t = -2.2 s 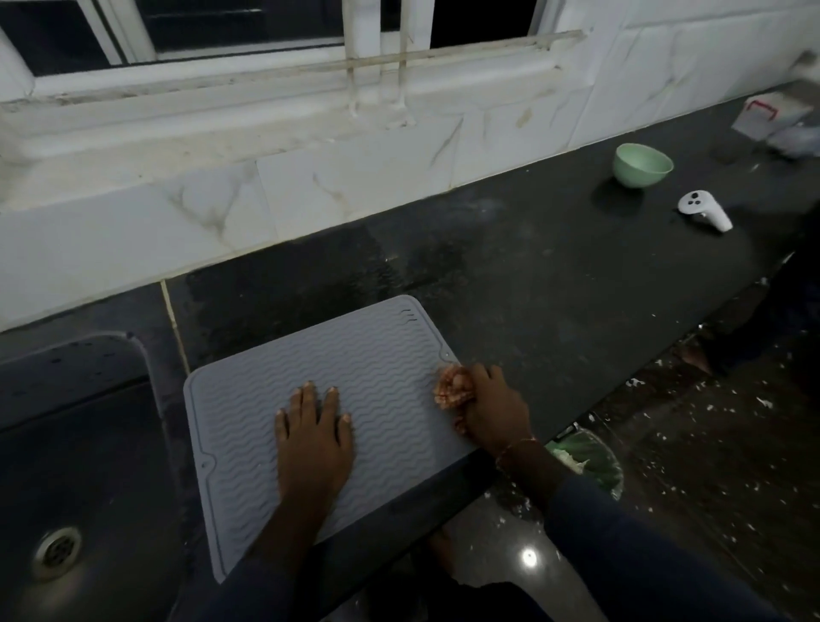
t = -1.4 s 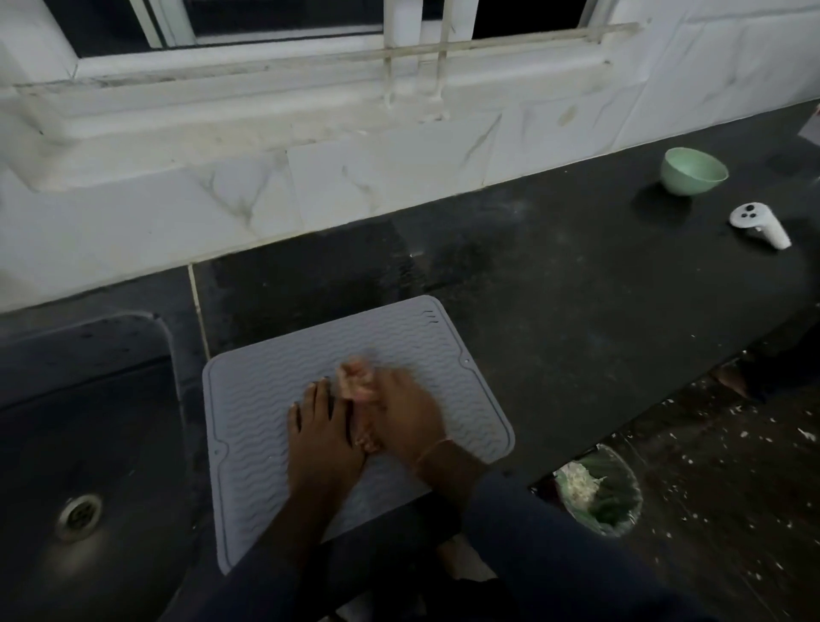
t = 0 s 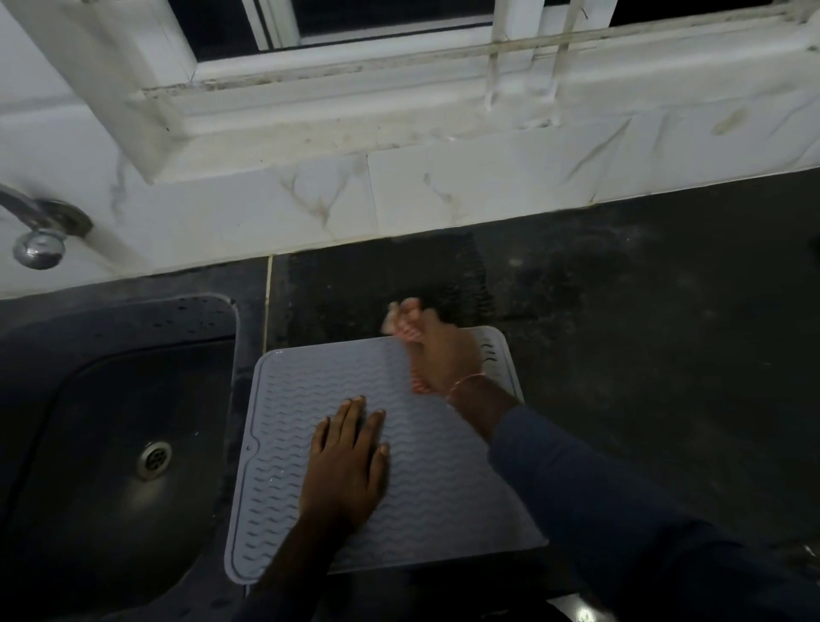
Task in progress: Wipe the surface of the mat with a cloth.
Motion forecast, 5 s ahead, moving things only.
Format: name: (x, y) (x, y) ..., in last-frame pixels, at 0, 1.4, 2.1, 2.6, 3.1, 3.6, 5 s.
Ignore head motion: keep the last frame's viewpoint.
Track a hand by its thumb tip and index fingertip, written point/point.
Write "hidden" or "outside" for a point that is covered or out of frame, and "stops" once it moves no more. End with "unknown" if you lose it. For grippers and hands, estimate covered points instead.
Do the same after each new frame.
red and white checkered cloth: (407, 328) (359, 334) (366, 331) (394, 318) (403, 329) (476, 319) (509, 384)
left hand: (382, 445)/(378, 411) (381, 444)/(376, 408) (381, 444)/(376, 409) (382, 443)/(376, 408) (381, 445)/(376, 411) (382, 444)/(377, 410) (504, 362)/(502, 373)
right hand: (411, 336)/(422, 327) (359, 343)/(375, 334) (349, 341)/(382, 336) (384, 324)/(401, 320) (399, 331)/(408, 319) (469, 316)/(484, 314) (504, 394)/(507, 358)

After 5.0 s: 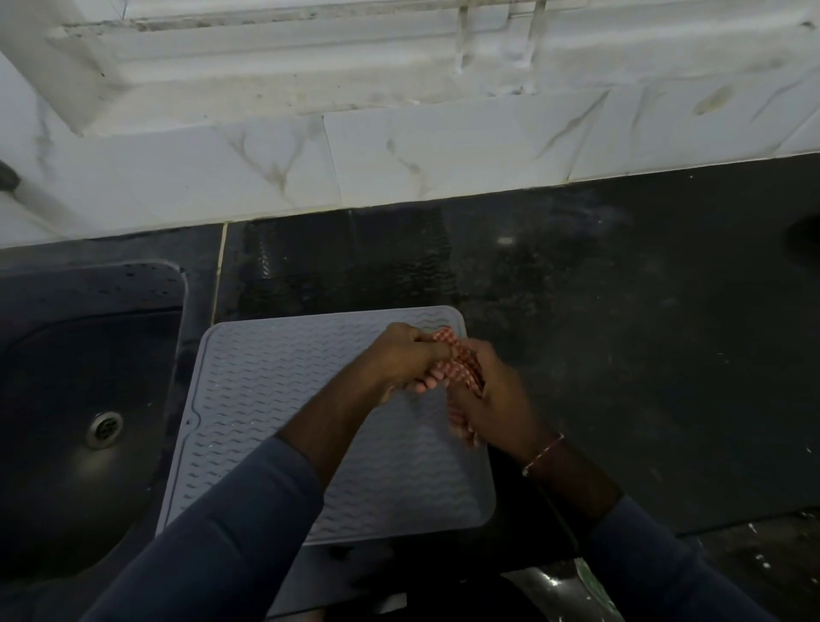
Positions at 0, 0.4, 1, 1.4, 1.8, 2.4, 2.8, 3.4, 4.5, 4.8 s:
red and white checkered cloth: (455, 367) (462, 308) (471, 351) (465, 354) (472, 406) (478, 459) (485, 531) (481, 534) (254, 474) (297, 473)
left hand: (452, 344)/(449, 356) (450, 358)/(439, 316) (445, 355)/(440, 318) (445, 355)/(441, 318) (444, 357)/(440, 317) (440, 469)/(446, 430) (441, 471)/(448, 430) (382, 523)/(401, 481) (254, 511)/(235, 474) (303, 489)/(278, 476)
right hand: (449, 376)/(455, 340) (481, 311)/(454, 289) (478, 342)/(455, 340) (473, 353)/(460, 349) (475, 407)/(467, 402) (478, 469)/(480, 455) (490, 548)/(474, 510) (484, 560)/(480, 514) (306, 423)/(300, 425) (309, 426)/(302, 427)

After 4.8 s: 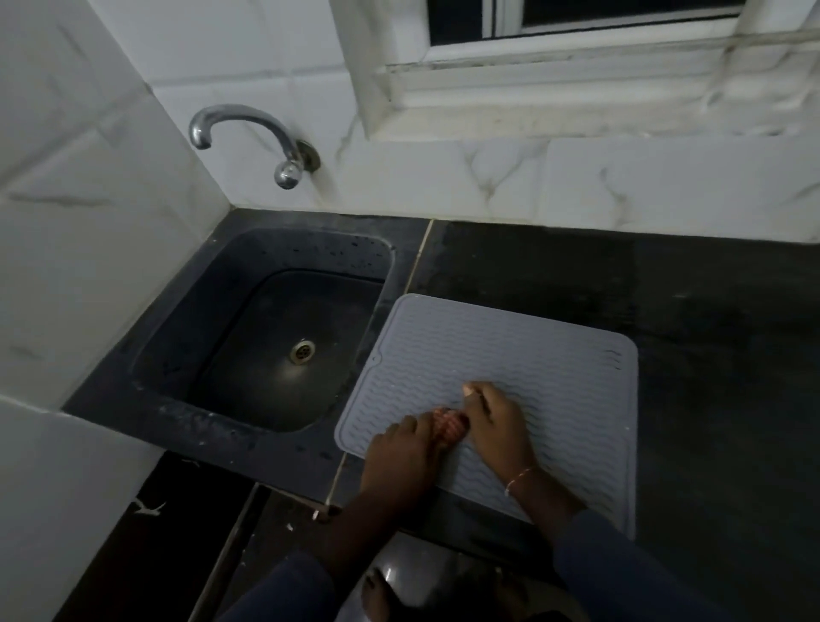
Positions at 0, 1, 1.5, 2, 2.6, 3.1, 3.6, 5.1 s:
red and white checkered cloth: (447, 427) (433, 424) (466, 450) (480, 461) (499, 476) (418, 379) (382, 364) (480, 435)
left hand: (451, 440)/(430, 424) (435, 429)/(426, 416) (476, 444)/(472, 435) (502, 465)/(493, 450) (515, 456)/(503, 437) (420, 381)/(410, 379) (378, 365)/(363, 366) (499, 413)/(481, 411)
right hand: (468, 392)/(460, 392) (492, 394)/(496, 375) (477, 400)/(487, 377) (481, 400)/(487, 377) (485, 392)/(496, 369) (481, 383)/(500, 359) stops

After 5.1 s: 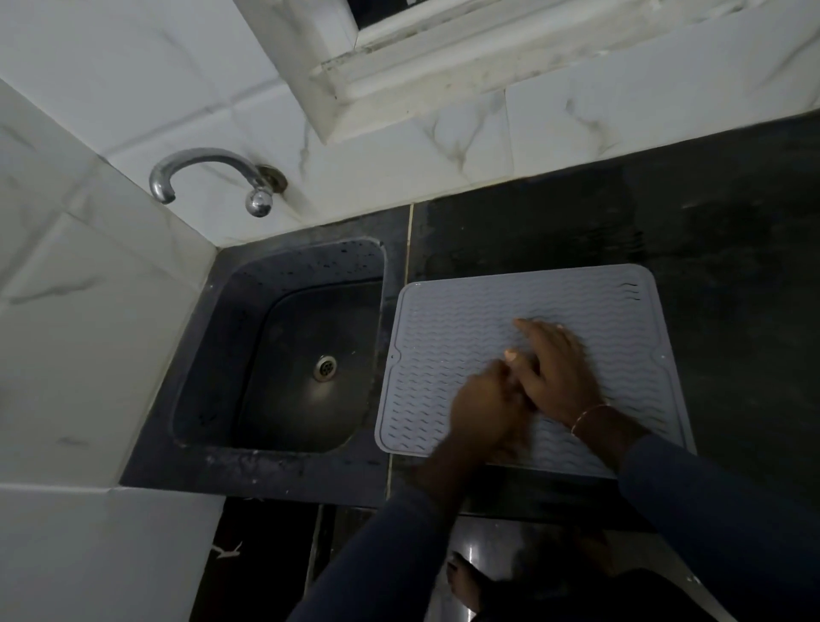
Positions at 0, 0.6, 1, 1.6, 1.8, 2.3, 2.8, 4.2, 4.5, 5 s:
red and white checkered cloth: (515, 404) (535, 411) (478, 402) (486, 412) (418, 403) (508, 404) (458, 351) (508, 385) (378, 371) (455, 360)
left hand: (528, 377)/(510, 380) (546, 418)/(522, 408) (480, 412)/(462, 390) (490, 421)/(472, 404) (427, 409)/(404, 409) (510, 410)/(490, 391) (460, 351)/(449, 358) (520, 380)/(501, 372) (387, 361)/(367, 369) (463, 355)/(445, 362)
right hand: (508, 350)/(514, 320) (519, 342)/(524, 314) (519, 348)/(526, 316) (514, 348)/(523, 315) (512, 351)/(521, 318) (503, 316)/(509, 314) (499, 316)/(514, 296) (493, 323)/(508, 298) stops

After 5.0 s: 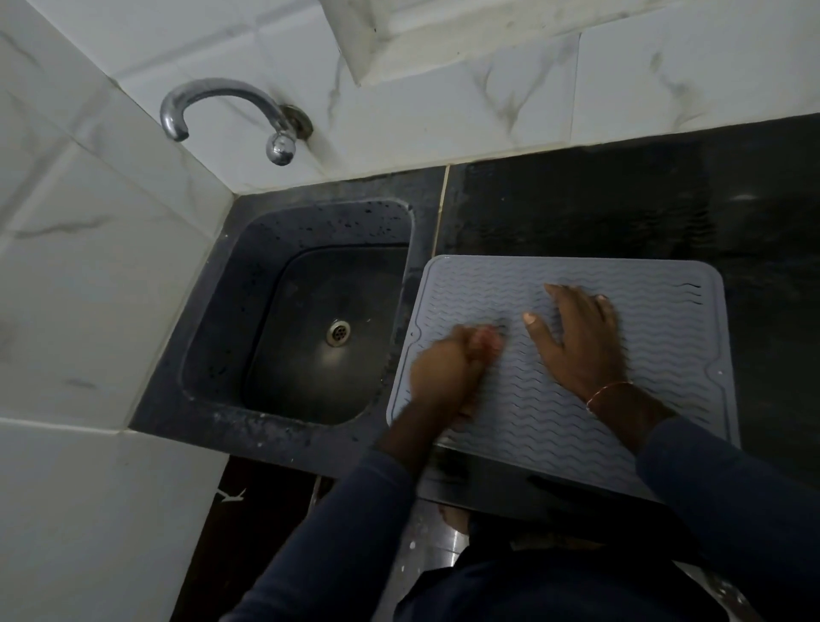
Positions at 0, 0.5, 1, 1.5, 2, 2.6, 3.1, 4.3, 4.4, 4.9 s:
red and white checkered cloth: (482, 348) (543, 388) (522, 355) (435, 337) (407, 349) (423, 350) (464, 358) (530, 324) (551, 344) (476, 316)
left hand: (491, 344)/(469, 348) (557, 346)/(537, 343) (532, 336)/(513, 340) (447, 324)/(428, 333) (413, 352)/(390, 346) (429, 353)/(410, 340) (469, 367)/(454, 349) (530, 312)/(512, 319) (564, 328)/(544, 331) (483, 300)/(470, 313)
right hand: (530, 314)/(549, 287) (539, 311)/(549, 287) (537, 310)/(549, 286) (532, 313)/(549, 286) (534, 311)/(549, 287) (532, 311)/(549, 286) (532, 312)/(550, 285) (558, 280)/(572, 266) (561, 279)/(573, 264) (565, 276)/(576, 262)

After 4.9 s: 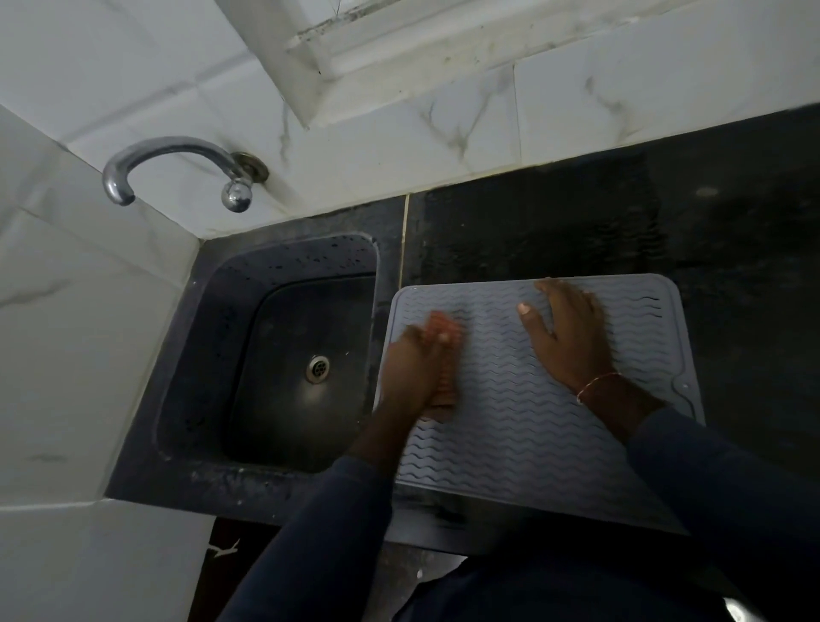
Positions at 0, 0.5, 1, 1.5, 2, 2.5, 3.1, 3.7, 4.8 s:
red and white checkered cloth: (443, 349) (411, 352) (489, 349) (442, 357) (386, 357) (374, 365) (485, 335) hidden (422, 331)
left hand: (448, 333)/(438, 346) (408, 336)/(395, 343) (486, 341)/(480, 339) (443, 339)/(437, 347) (384, 341)/(371, 350) (377, 354)/(361, 359) (482, 332)/(469, 333) (544, 330)/(526, 333) (425, 315)/(408, 331)
right hand: (525, 303)/(536, 285) (531, 301)/(538, 283) (531, 302)/(535, 286) (525, 304)/(535, 288) (524, 306)/(534, 289) (520, 308)/(533, 291) (528, 272)/(541, 258) (514, 292)/(526, 270) (547, 270)/(541, 255)

